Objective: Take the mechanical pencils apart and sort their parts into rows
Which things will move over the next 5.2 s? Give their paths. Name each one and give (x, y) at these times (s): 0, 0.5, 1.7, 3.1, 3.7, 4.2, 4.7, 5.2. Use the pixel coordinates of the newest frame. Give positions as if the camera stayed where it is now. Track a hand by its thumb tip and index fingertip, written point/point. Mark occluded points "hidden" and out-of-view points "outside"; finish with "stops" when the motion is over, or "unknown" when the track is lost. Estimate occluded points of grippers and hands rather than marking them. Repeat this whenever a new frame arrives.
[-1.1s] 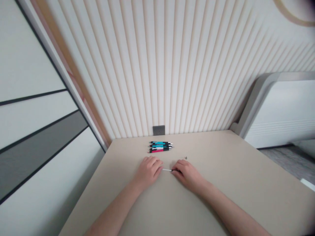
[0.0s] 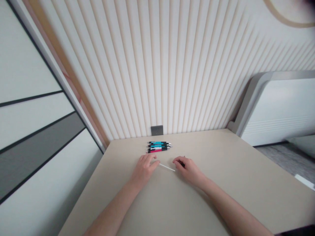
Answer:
thin white inner tube: (167, 167) (163, 162) (159, 168) stops
black pencil grip: (181, 163) (176, 170) (176, 166) (174, 164) (177, 163) stops
small metal spring: hidden hidden (166, 168) (170, 162) stops
left hand: (156, 163)/(159, 163) (155, 162)/(161, 158) (169, 184)/(167, 181) (165, 175)/(164, 176) (164, 175)/(164, 177) (149, 160)/(153, 157) (144, 157)/(150, 153) (146, 155)/(148, 155)
right hand: (176, 162)/(173, 165) (172, 170)/(170, 175) (174, 166)/(169, 164) (172, 163)/(173, 166) (176, 162)/(172, 157) (176, 163)/(172, 156) (176, 161)/(172, 158) (175, 162)/(172, 163)

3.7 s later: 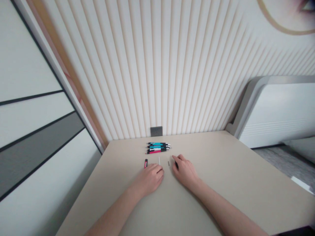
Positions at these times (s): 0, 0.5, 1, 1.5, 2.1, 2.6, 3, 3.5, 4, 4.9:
red mechanical pencil body: (156, 152) (156, 152) (155, 153) (154, 153) (159, 158) stops
left hand: (163, 176)/(163, 178) (148, 161)/(152, 158) (143, 158)/(149, 154) (145, 156)/(147, 156) (148, 157)/(150, 158) (150, 159)/(151, 157) (153, 161)/(153, 162) stops
right hand: (175, 164)/(172, 159) (175, 164)/(172, 157) (175, 163)/(171, 160) (174, 163)/(171, 164) (176, 159)/(171, 158) (177, 156)/(174, 162) (178, 156)/(178, 164) (177, 157)/(175, 158) (176, 157)/(173, 158) (176, 157)/(173, 154)

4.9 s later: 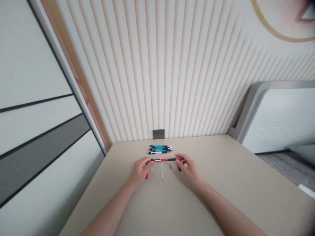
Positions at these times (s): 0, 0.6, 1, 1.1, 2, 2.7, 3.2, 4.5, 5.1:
right hand: (177, 160)/(175, 157) (178, 159)/(174, 159) (178, 159)/(176, 158) (178, 159)/(176, 158) (191, 160)/(189, 160) (191, 162)/(185, 160) (191, 163)/(185, 159) (177, 163)/(174, 165) (176, 164)/(174, 161)

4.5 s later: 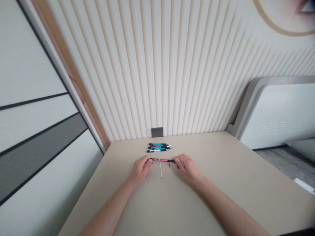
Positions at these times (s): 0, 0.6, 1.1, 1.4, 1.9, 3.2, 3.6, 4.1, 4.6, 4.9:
red mechanical pencil body: (160, 160) (161, 159) (161, 161) (161, 162) (161, 163) (158, 167) (158, 168) (149, 156) (137, 153) (138, 169)
black pencil grip: (171, 161) (173, 160) (173, 162) (174, 163) (176, 165) (172, 182) stops
left hand: (152, 160)/(154, 162) (151, 161)/(154, 161) (152, 161)/(155, 162) (153, 162)/(156, 163) (153, 162)/(155, 164) (153, 163)/(152, 169) (154, 163)/(152, 170) (142, 156)/(145, 157) (131, 151)/(133, 152) (139, 157)/(136, 164)
right hand: (175, 161)/(173, 163) (175, 162)/(173, 159) (173, 164)/(172, 160) (172, 165)/(170, 163) (172, 165)/(169, 165) (166, 174)/(161, 171) (166, 175)/(161, 172) (167, 170)/(163, 170) (168, 170)/(164, 170) (164, 170)/(161, 169)

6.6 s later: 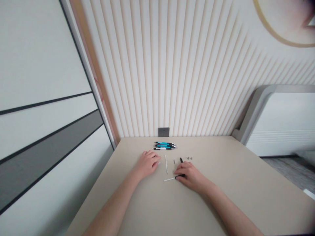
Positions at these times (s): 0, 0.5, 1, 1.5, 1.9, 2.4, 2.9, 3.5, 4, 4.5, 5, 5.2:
black pencil grip: (179, 176) (181, 176) (184, 170) (180, 168) (180, 170) (181, 171) (181, 168) (182, 168) (177, 169) (177, 166) (189, 156) (189, 155)
thin white inner tube: (170, 179) (170, 178) (173, 164) (171, 163) (169, 161) (164, 163) (164, 157) stops
left hand: (158, 162)/(161, 160) (160, 163)/(162, 164) (160, 163)/(160, 164) (169, 165)/(174, 159) (165, 156)/(168, 152) (163, 160)/(168, 156) (169, 167)/(169, 166) (170, 169)/(171, 167) (172, 169)/(170, 171) (171, 168)/(171, 170) (168, 164)/(168, 166) (168, 164)/(168, 166)
right hand: (177, 178)/(174, 176) (179, 178)/(177, 179) (180, 170)/(177, 170) (176, 167)/(172, 167) (176, 169)/(173, 169) (177, 170)/(173, 170) (178, 168)/(175, 167) (178, 167)/(175, 165) (176, 170)/(172, 163) (177, 167)/(174, 163) (189, 157)/(187, 153) (188, 156)/(187, 154)

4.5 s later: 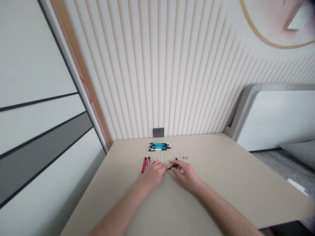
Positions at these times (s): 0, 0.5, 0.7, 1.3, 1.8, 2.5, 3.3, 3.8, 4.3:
black pencil grip: (173, 167) (185, 156) (185, 155) (183, 154) (173, 164) (173, 166) (183, 159) (181, 161) (182, 162)
left hand: (167, 170)/(167, 172) (164, 166)/(164, 168) (164, 166)/(164, 168) (165, 166)/(165, 167) (167, 166)/(169, 166) (168, 166)/(169, 166) (163, 164)/(164, 166) stops
right hand: (173, 168)/(170, 164) (184, 157)/(182, 154) (183, 156)/(183, 155) (183, 156)/(184, 154) (174, 166)/(173, 164) (173, 168)/(171, 166) (184, 162)/(182, 160) (183, 162)/(180, 162) (184, 162)/(179, 161)

